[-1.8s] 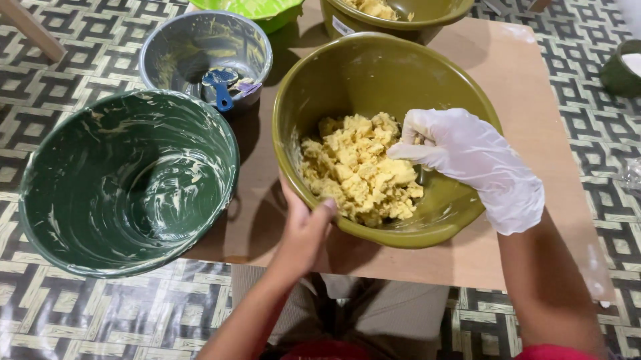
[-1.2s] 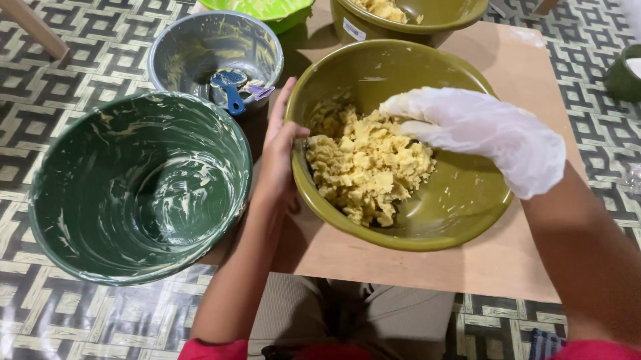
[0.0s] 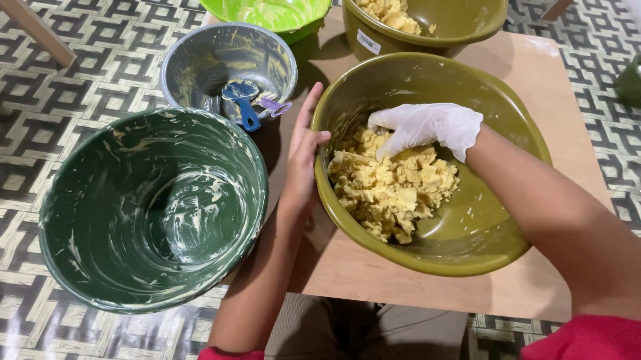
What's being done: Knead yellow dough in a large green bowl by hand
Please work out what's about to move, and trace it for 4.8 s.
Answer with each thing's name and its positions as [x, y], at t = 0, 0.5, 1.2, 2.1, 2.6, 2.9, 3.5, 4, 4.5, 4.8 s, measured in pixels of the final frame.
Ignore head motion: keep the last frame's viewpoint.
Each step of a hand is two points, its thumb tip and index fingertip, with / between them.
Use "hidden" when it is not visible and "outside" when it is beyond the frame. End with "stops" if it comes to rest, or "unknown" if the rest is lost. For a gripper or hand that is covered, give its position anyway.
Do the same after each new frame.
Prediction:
large olive-green mixing bowl: [433, 164] [434, 160] [436, 162] [437, 164] [434, 164] [436, 164] [434, 167] [437, 168] [433, 165] [428, 149]
left hand: [326, 137]/[315, 85] [331, 132]/[324, 83] [331, 136]/[322, 85] [334, 139]/[324, 86] [330, 137]/[321, 87] [333, 139]/[323, 88] [331, 139]/[315, 86] [335, 141]/[328, 89] [329, 142]/[320, 91] [327, 142]/[312, 90]
right hand: [378, 163]/[365, 131] [382, 113]/[393, 102] [348, 174]/[337, 154] [359, 167]/[348, 156] [387, 162]/[381, 129] [346, 160]/[342, 159] [401, 221]/[369, 189] [430, 238]/[386, 200] [404, 192]/[383, 180] [391, 166]/[380, 160]

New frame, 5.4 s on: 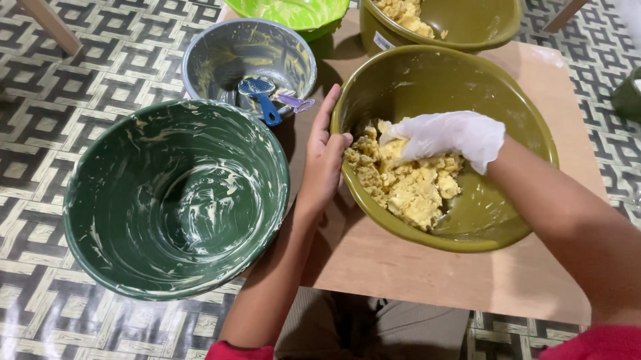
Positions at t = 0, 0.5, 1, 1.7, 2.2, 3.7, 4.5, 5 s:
large olive-green mixing bowl: [444, 148] [459, 171] [463, 170] [460, 168] [455, 155] [459, 173] stops
crumbly yellow dough: [403, 175] [417, 193] [426, 198] [426, 195] [424, 183] [422, 187] [424, 185] [427, 183]
left hand: [347, 139]/[333, 86] [358, 153]/[350, 98] [360, 153]/[345, 96] [360, 148]/[349, 94] [361, 145]/[350, 91] [360, 148]/[349, 95] [363, 150]/[355, 99] [360, 151]/[352, 101]
right hand: [403, 171]/[380, 154] [377, 159]/[394, 154] [370, 208]/[363, 192] [482, 228]/[457, 208] [437, 187]/[427, 189] [457, 209]/[439, 197] [472, 230]/[448, 175] [444, 197]/[431, 163]

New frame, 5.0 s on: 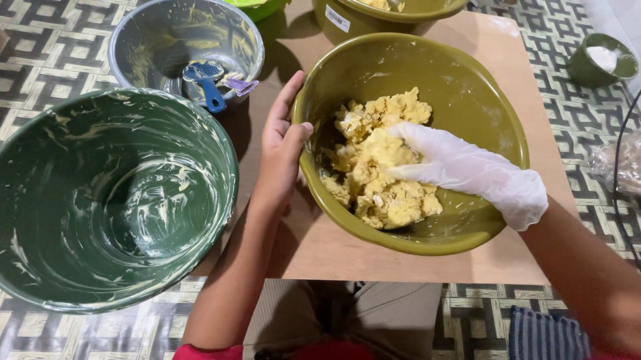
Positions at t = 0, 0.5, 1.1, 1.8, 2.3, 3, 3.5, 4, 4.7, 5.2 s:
right hand: [399, 172]/[387, 138] [410, 139]/[401, 132] [395, 160]/[403, 164] [377, 116]/[370, 104] [376, 99]/[374, 103] [393, 106]/[371, 108] [389, 175]/[354, 139] [381, 148]/[369, 111] [389, 193]/[342, 180] [346, 160]/[345, 166]

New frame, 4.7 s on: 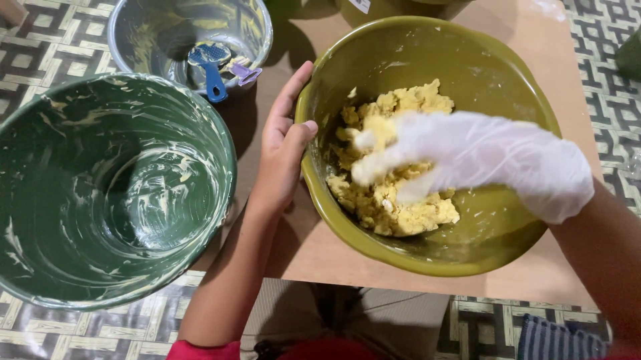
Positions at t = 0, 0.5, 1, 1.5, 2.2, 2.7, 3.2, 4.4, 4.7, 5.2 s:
crumbly yellow dough: [395, 162] [394, 156] [395, 158] [393, 162] [397, 161] [396, 165] [394, 159] [390, 178] [390, 175] [387, 180]
right hand: [400, 198]/[350, 179] [355, 157]/[355, 163] [381, 192]/[368, 180] [400, 132]/[389, 101] [421, 109]/[403, 96] [419, 77]/[409, 104] [399, 108]/[430, 73] [407, 83]/[398, 103] [407, 120]/[387, 87] [364, 166]/[349, 109]

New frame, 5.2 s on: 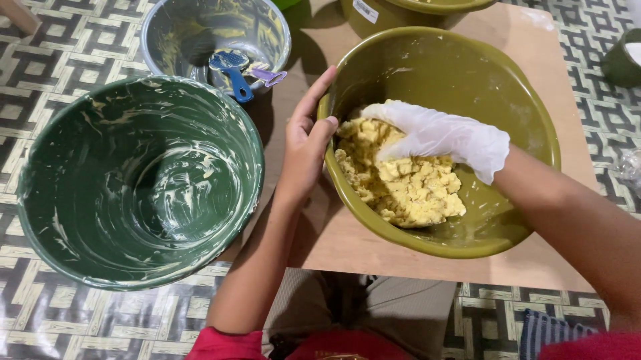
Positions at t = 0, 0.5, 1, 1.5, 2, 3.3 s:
right hand: [376, 158]/[361, 108] [390, 133]/[375, 108] [414, 181]/[386, 136] [397, 171]/[361, 140] [424, 142]/[379, 130] [439, 120]/[391, 99]

